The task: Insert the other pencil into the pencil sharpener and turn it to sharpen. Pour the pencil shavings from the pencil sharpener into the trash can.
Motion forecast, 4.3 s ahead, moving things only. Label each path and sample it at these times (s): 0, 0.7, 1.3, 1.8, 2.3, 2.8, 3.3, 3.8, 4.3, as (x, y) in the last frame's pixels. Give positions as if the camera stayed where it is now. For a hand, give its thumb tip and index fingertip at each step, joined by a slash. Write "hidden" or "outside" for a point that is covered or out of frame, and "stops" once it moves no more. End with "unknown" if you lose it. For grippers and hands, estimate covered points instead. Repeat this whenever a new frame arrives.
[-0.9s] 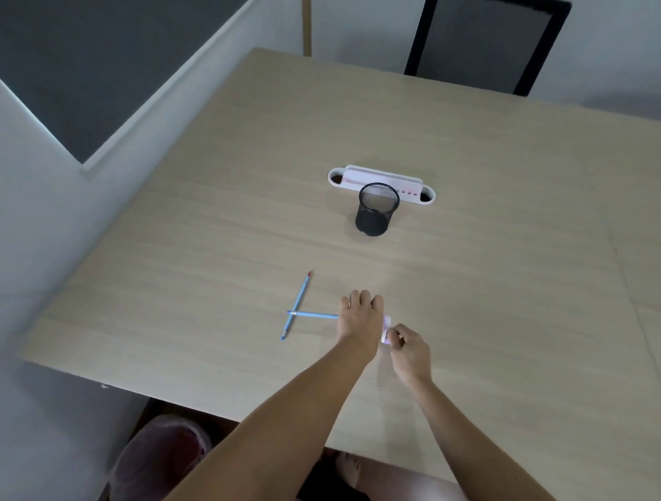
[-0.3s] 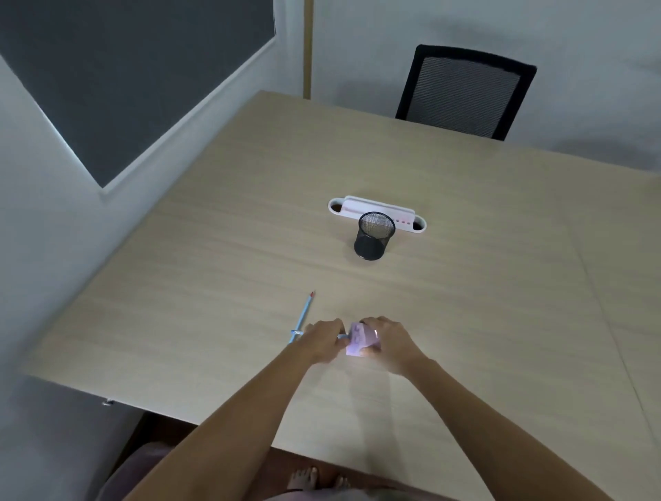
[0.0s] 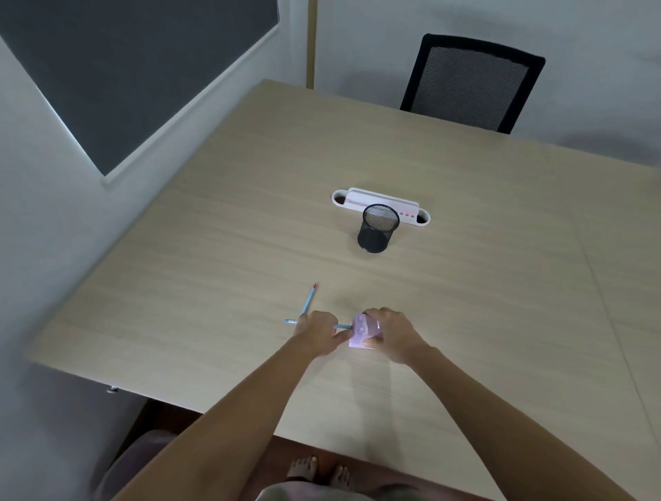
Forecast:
light blue pencil: (319, 324) (280, 306) stops
translucent pink shavings drawer: hidden hidden hidden (319, 335) (138, 394) (69, 489) (60, 490) (56, 470) (74, 488)
left hand: (351, 328)/(328, 334) (280, 304)/(280, 302) (360, 349)/(354, 327) (322, 355)/(313, 329) (161, 401)/(134, 395) (67, 487)/(80, 500) (45, 496)/(70, 494) (55, 481)/(68, 473) (68, 488)/(77, 484)
right hand: (368, 341)/(365, 324) (366, 339)/(364, 318) (365, 342)/(366, 318) (366, 341)/(362, 320) (258, 327)/(248, 300) (128, 411)/(107, 375) (122, 409)/(103, 369) (126, 407)/(103, 370) (128, 408)/(103, 372)

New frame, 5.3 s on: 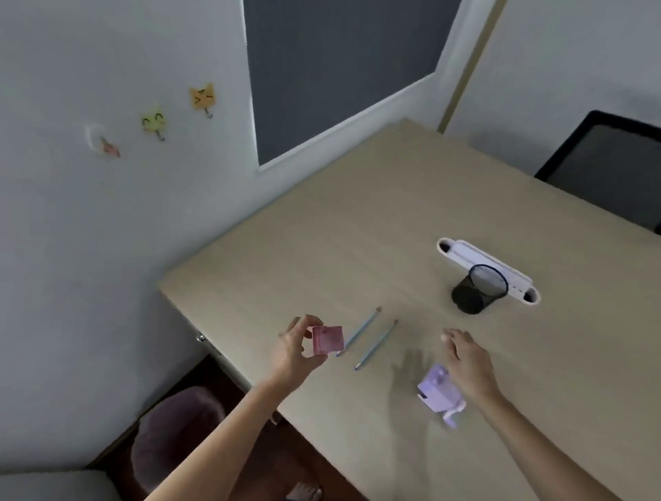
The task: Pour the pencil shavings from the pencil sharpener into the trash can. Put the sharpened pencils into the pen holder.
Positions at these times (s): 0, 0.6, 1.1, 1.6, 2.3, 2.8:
light blue pencil: (358, 332) (358, 332) (358, 332) (358, 332) (367, 295) (487, 261)
light blue pencil: (377, 345) (377, 345) (377, 345) (379, 344) (382, 342) (514, 275)
translucent pink shavings drawer: (327, 340) (406, 371) (416, 381) hidden hidden hidden
left hand: (323, 359)/(322, 332) (397, 386)/(404, 363) (422, 405)/(420, 381) (390, 362)/(396, 331) (369, 277)/(363, 283) (487, 255)/(483, 257)
right hand: (448, 343)/(445, 341) (449, 366)/(434, 372) (450, 367)/(437, 372) (458, 357)/(458, 354) (389, 324)/(389, 328) (524, 271)/(519, 283)

